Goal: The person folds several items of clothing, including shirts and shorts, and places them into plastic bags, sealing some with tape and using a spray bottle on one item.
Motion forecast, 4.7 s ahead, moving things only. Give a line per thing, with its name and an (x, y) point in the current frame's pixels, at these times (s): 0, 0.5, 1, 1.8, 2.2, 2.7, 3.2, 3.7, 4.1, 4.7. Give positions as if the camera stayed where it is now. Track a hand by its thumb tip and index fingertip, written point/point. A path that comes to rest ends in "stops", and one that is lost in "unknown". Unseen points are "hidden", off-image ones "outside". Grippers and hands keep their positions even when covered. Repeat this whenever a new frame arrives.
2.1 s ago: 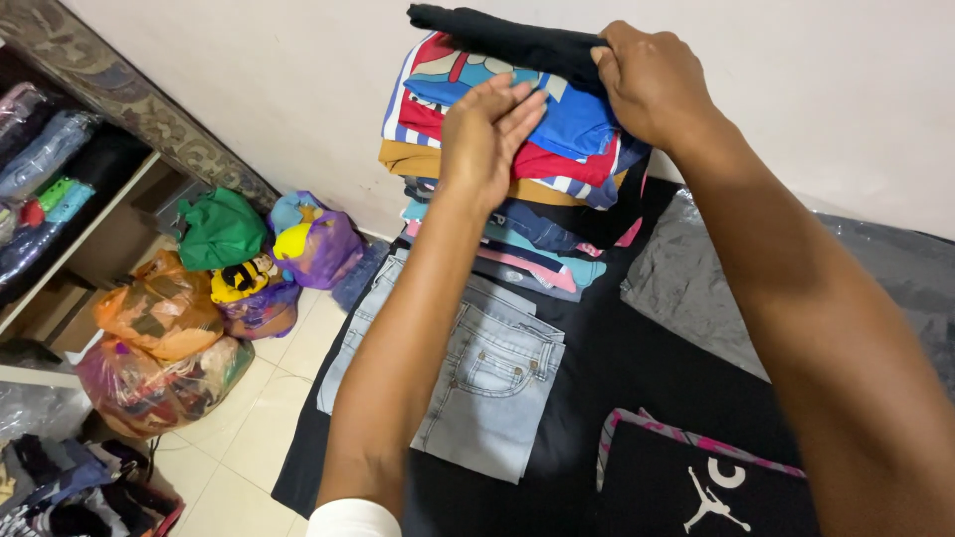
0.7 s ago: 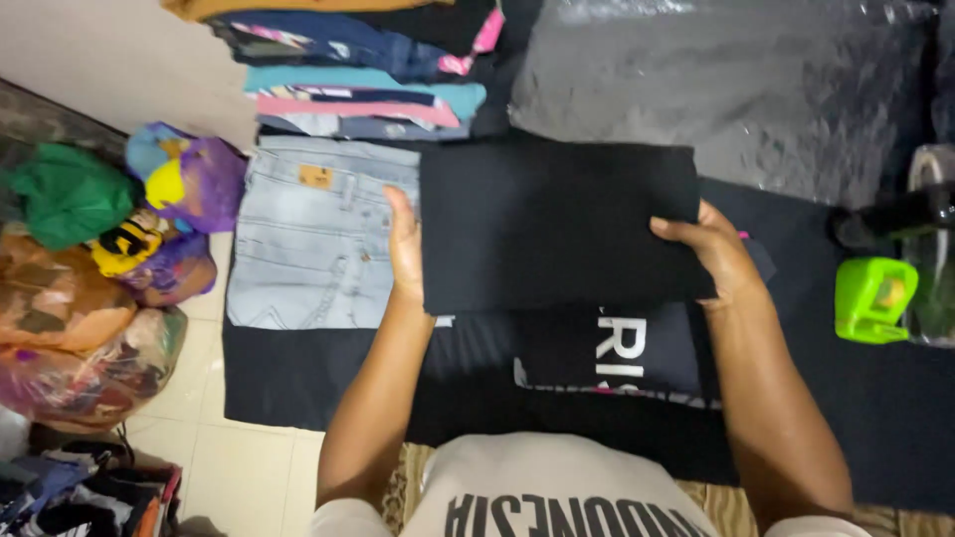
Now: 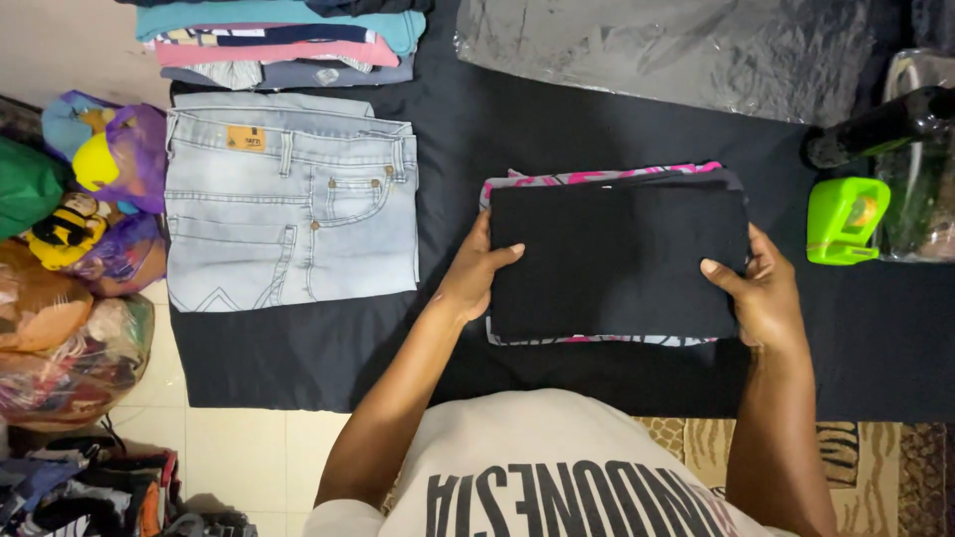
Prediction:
folded plain black garment: (615, 261) (613, 256) (613, 256) (617, 255) (643, 263) (654, 251) (616, 247) (616, 247) (616, 247) (549, 254)
black spray bottle: (880, 127) (880, 127) (880, 127) (660, 365) (578, 338) (642, 335) (710, 388) (715, 331) (712, 316) (627, 226)
left hand: (516, 255)/(508, 205) (511, 281)/(498, 233) (518, 336)/(521, 313) (538, 267)/(528, 265) (543, 261)/(534, 259) (539, 260)/(531, 263) (513, 301)/(500, 302) (626, 344)/(650, 289) (634, 347)/(640, 309) (441, 215)/(438, 193)
right hand: (706, 274)/(723, 223) (761, 239)/(797, 205) (916, 94)/outside (628, 333)/(620, 305) (546, 332)/(549, 302) (612, 321)/(623, 309) (683, 329)/(683, 328) (698, 244)/(682, 247) (687, 235)/(673, 237) (560, 202)/(542, 185)

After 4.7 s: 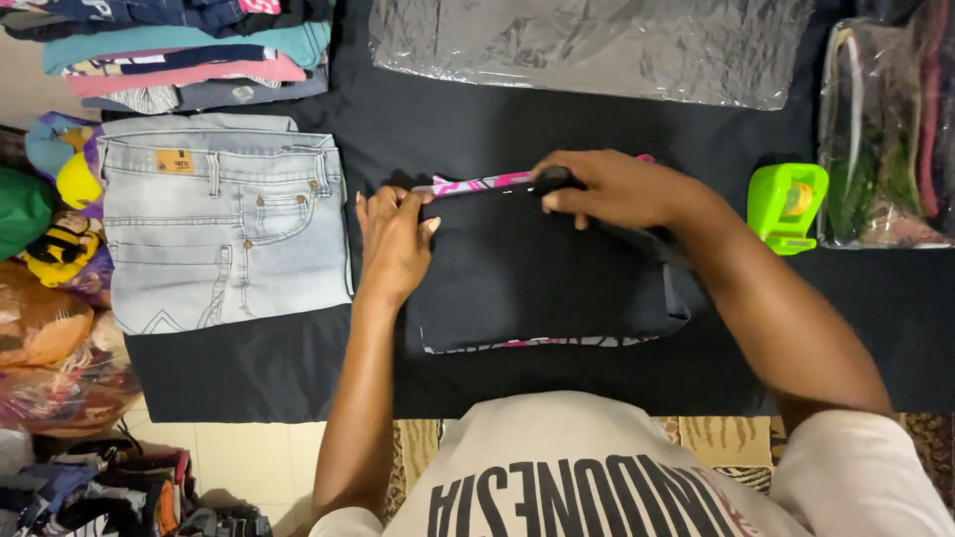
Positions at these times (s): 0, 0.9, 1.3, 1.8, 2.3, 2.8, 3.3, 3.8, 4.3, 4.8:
folded plain black garment: (545, 265) (547, 261) (541, 244) stops
black spray bottle: (627, 227) (564, 178) (652, 190) (828, 78) (839, 96) stops
left hand: (437, 224)/(432, 201) (445, 217)/(445, 217) (455, 222)/(450, 206) (471, 237)/(461, 213) (498, 245)/(478, 208) (535, 247)/(516, 198) (510, 255)/(468, 210) (493, 284)/(434, 243) (378, 226)/(319, 182) outside
right hand: (555, 205)/(536, 187) (474, 189)/(488, 190) (546, 194)/(555, 181) outside (884, 46)/outside (502, 295)/(523, 214) (616, 234)/(656, 183) (596, 257)/(626, 201) (593, 160)/(624, 99) outside

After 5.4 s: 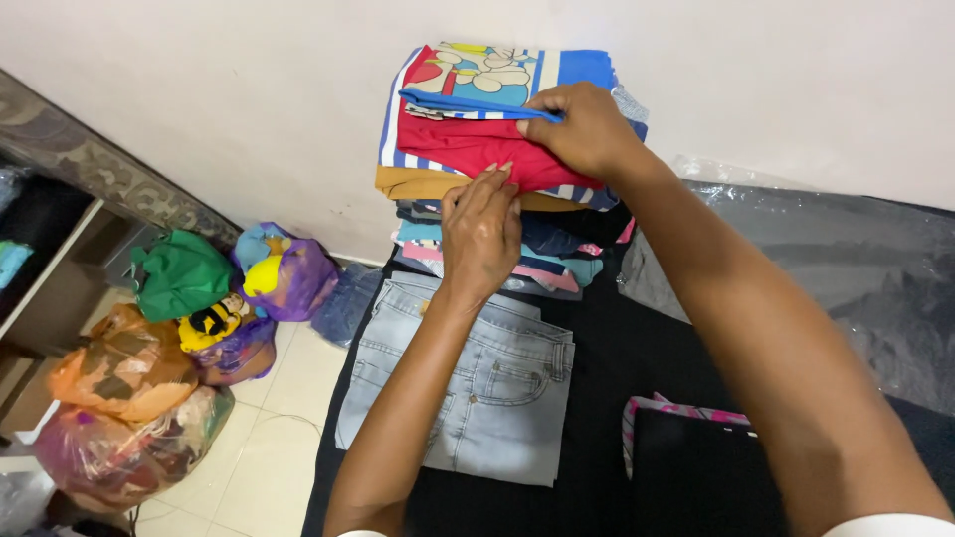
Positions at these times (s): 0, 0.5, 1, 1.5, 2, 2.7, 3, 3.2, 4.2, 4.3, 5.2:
blue cartoon print shirt: (504, 78) (499, 68) (528, 140) (629, 209) (785, 451) (747, 534) (749, 525) (743, 533) stops
left hand: (515, 205)/(518, 188) (492, 166)/(485, 141) (435, 121)/(433, 114) (585, 233)/(609, 133) (737, 474)/(801, 381) (639, 523)/(638, 450) outside/(638, 483) outside/(636, 491) (713, 524)/(697, 466) (710, 524)/(689, 462) outside
right hand: (528, 128)/(534, 110) (543, 76)/(544, 85) (575, 193)/(565, 179) (737, 299)/(714, 269) (813, 481)/(770, 428) outside/(844, 513) outside/(831, 515) outside/(874, 515) (874, 443)/(869, 422) (785, 466)/(769, 445) outside/(860, 525)

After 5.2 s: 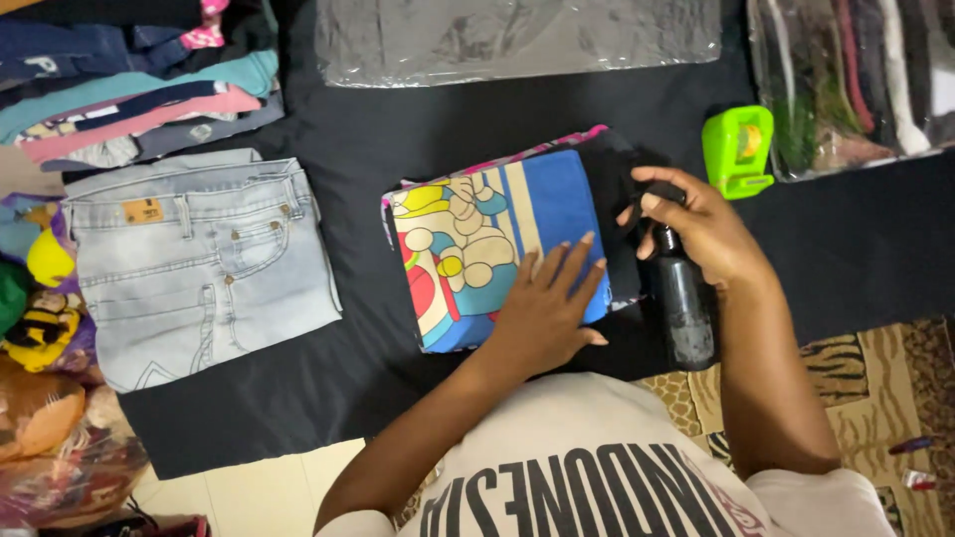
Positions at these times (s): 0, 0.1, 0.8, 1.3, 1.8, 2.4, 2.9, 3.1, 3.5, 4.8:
blue cartoon print shirt: (500, 249) (500, 249) (515, 250) (522, 239) (531, 240) (532, 243) (518, 249) stops
black spray bottle: (680, 291) (684, 304) (652, 317) (621, 327) (552, 343) (602, 330) (653, 316) (706, 209) (760, 64) (758, 52)
left hand: (606, 335)/(599, 261) (599, 324)/(604, 266) (519, 250)/(531, 253) (525, 289)/(523, 250) (459, 328)/(464, 308) (464, 287)/(466, 287) (468, 289)/(454, 291) (482, 275)/(468, 246) (527, 279)/(495, 232) (491, 240)/(442, 206)
right hand: (646, 204)/(635, 174) (649, 218)/(638, 189) (598, 241)/(597, 204) (584, 318)/(591, 236) (540, 358)/(538, 282) (509, 313)/(488, 258) (617, 273)/(628, 180) (725, 144)/(784, 69) outside (562, 225)/(597, 169)

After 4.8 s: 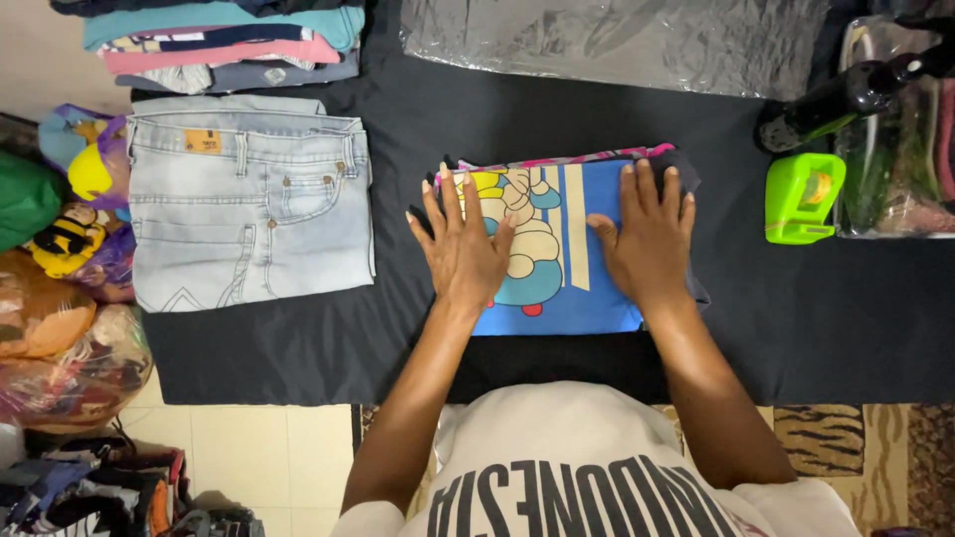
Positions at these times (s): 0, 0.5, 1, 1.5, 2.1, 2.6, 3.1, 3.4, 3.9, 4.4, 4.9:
folded red garment: hidden hidden hidden outside outside outside outside outside outside (553, 232) (540, 231)
left hand: (511, 224)/(468, 183) (528, 282)/(485, 233) (503, 269)/(453, 224) (465, 207)/(432, 158) outside outside outside outside outside (473, 281)/(451, 193) (471, 300)/(434, 223)
right hand: (584, 220)/(628, 170) (530, 283)/(557, 219) (583, 225)/(622, 173) (601, 181)/(638, 137) outside outside outside outside outside (654, 206)/(605, 183) (594, 237)/(622, 165)

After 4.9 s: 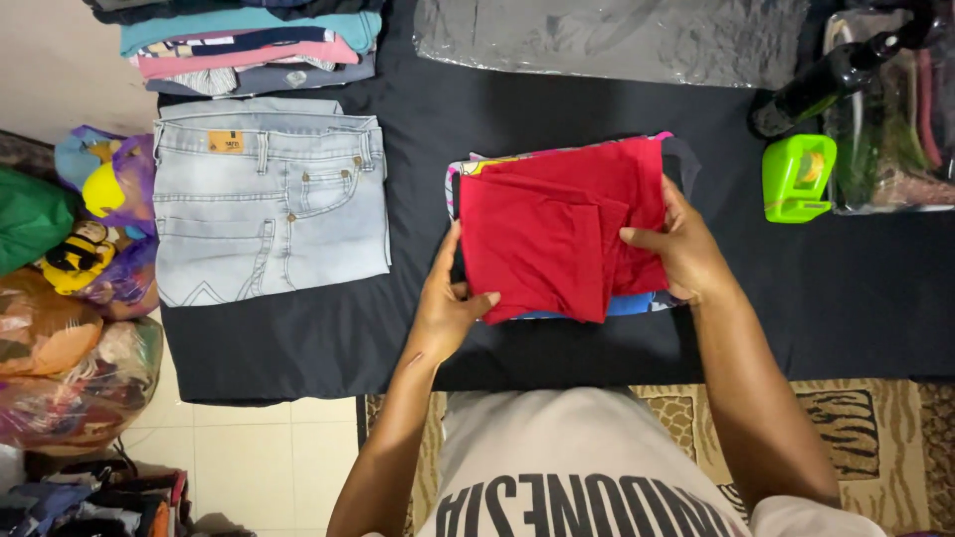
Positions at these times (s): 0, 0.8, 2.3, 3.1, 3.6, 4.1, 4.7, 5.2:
folded red garment: (561, 231) (553, 235) (555, 254) (555, 254) (550, 253) (557, 253) (559, 232) (564, 229)
black spray bottle: (818, 85) (818, 85) (810, 95) (641, 247) (598, 257) (651, 255) (699, 275) (691, 356)
left hand: (496, 300)/(458, 226) (485, 309)/(460, 225) (503, 221)/(480, 183) (495, 211)/(494, 190) (495, 201)/(483, 197) (491, 194)/(479, 197) (590, 311)/(578, 252) (586, 292)/(596, 242)
right hand: (615, 235)/(639, 164) (647, 275)/(649, 199) (870, 39)/(926, 18) (583, 161)/(567, 152) (519, 191)/(511, 184) (583, 185)/(569, 171) (658, 186)/(642, 155) (652, 276)/(640, 237)

